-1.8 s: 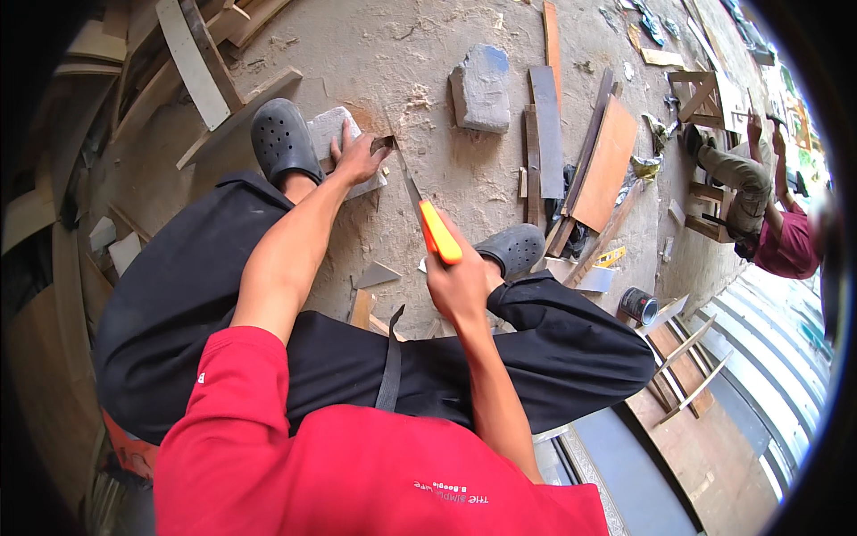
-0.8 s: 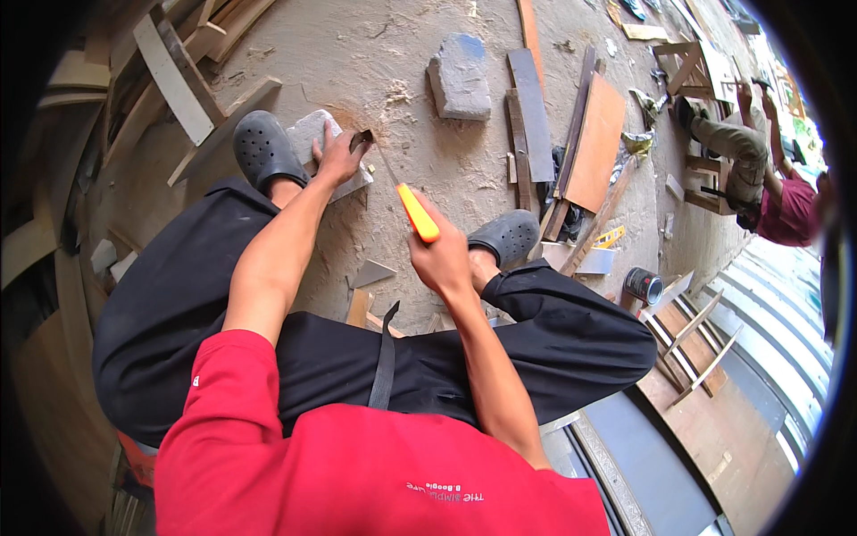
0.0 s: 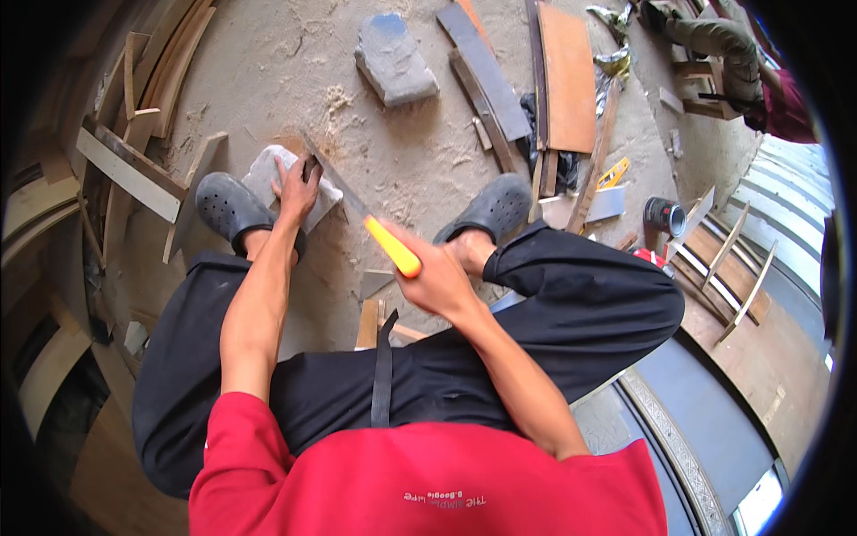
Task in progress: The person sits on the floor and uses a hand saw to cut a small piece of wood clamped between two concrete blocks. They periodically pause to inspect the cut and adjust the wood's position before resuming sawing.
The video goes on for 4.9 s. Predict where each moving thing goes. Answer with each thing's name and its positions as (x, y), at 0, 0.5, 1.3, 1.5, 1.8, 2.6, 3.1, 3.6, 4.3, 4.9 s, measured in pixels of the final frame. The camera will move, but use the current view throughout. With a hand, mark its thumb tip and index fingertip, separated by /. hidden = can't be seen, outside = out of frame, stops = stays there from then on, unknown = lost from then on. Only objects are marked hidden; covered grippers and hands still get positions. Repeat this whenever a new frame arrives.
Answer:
hand saw with yellow-orange handle: (374, 225) (377, 230) (371, 210) (380, 223) (364, 202) (392, 229) (464, 247) (442, 208) (431, 210) (425, 209)
small dark wood strip: (309, 167) (307, 171) (315, 170) (310, 167) (315, 166) (315, 161) (317, 163) (286, 195) (283, 199) (308, 161)
left hand: (320, 167)/(311, 155) (320, 172)/(310, 158) (326, 172)/(314, 157) (324, 163)/(313, 150) (327, 168)/(315, 154) (326, 163)/(308, 146) (328, 163)/(313, 149) (336, 167)/(325, 151) (343, 167)/(323, 147) (325, 157)/(310, 154)
right hand: (394, 263)/(380, 219) (404, 267)/(389, 224) (395, 253)/(384, 215) (400, 255)/(391, 217) (389, 241)/(377, 201) (414, 255)/(401, 219) (483, 287)/(479, 246) (464, 251)/(465, 206) (450, 252)/(450, 207) (444, 248)/(442, 205)

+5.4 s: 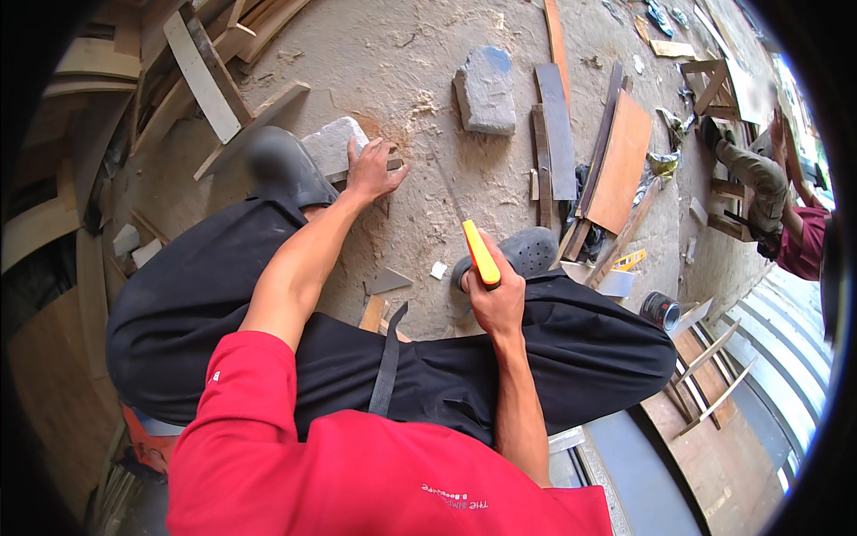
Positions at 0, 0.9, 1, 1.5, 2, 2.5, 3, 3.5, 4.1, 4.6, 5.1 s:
hand saw with yellow-orange handle: (469, 229) (431, 236) (432, 236) (432, 237) (439, 237) (439, 236) (430, 226) (438, 223) (437, 226) (433, 219) (433, 219)
small dark wood strip: (388, 165) (376, 149) stops
left hand: (405, 166)/(393, 148) (387, 148)/(378, 150) (384, 147)/(376, 149) stops
right hand: (475, 269)/(484, 233) (440, 278)/(448, 236) (439, 279)/(447, 236) (440, 283)/(446, 242) (445, 282)/(452, 241) (449, 283)/(453, 242) (439, 274)/(446, 227) (447, 271)/(453, 224) (452, 273)/(455, 231) (443, 265)/(449, 219) (439, 261)/(446, 214)

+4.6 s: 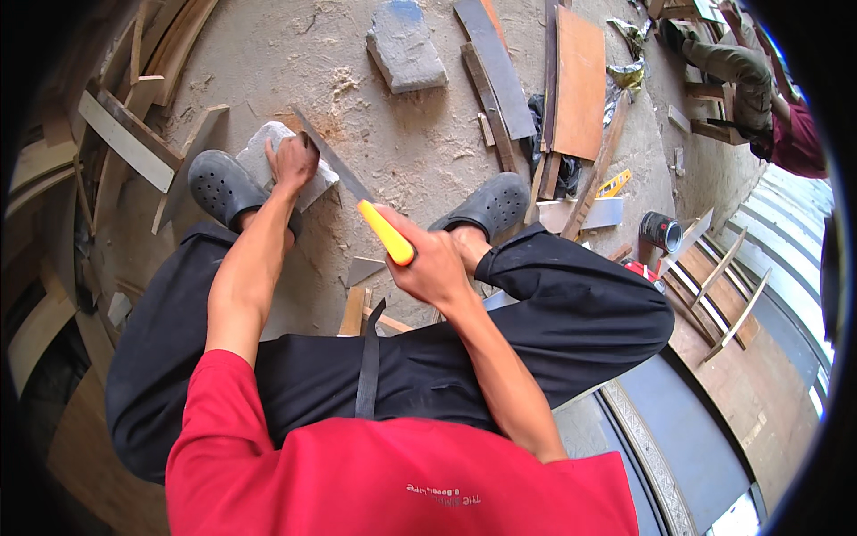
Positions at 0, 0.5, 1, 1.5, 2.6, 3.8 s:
hand saw with yellow-orange handle: (366, 209) (365, 209) (374, 212) (383, 223) (345, 195) (368, 211)
right hand: (392, 254)/(381, 204) (386, 251)/(376, 200) (401, 253)/(389, 207) (406, 259)/(398, 211) (366, 232)/(357, 191) (380, 246)/(373, 201)

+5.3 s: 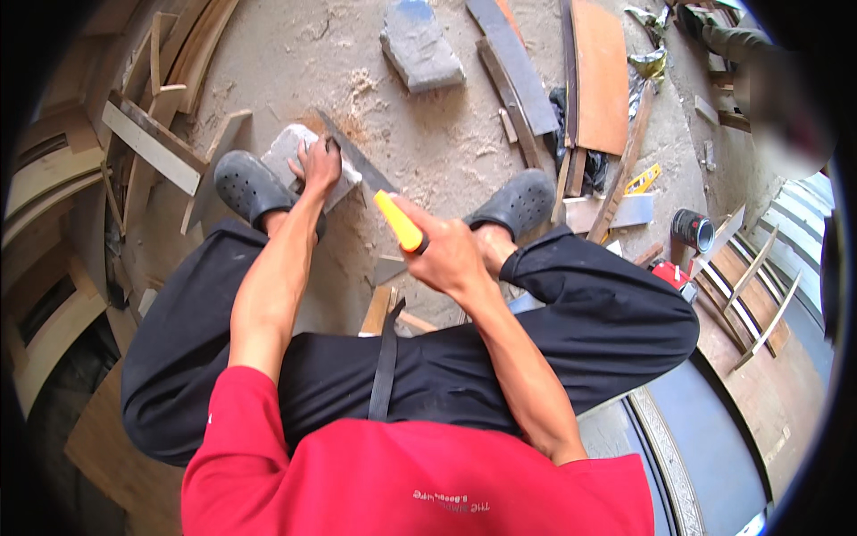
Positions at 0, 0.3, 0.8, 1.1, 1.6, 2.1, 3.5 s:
hand saw with yellow-orange handle: (383, 201) (402, 189) (447, 195) (436, 192) (419, 179) (422, 180) (383, 201)
left hand: (334, 138)/(328, 137) (332, 132)/(332, 133) (342, 128)/(331, 123) (342, 119)/(328, 122) (346, 139)/(336, 129) (353, 134)/(335, 130) (341, 132)/(322, 127)
right hand: (407, 239)/(394, 196) (420, 229)/(420, 184) (469, 241)/(468, 198) (458, 238)/(456, 194) (439, 222)/(438, 178) (439, 223)/(442, 179) (405, 240)/(397, 196)

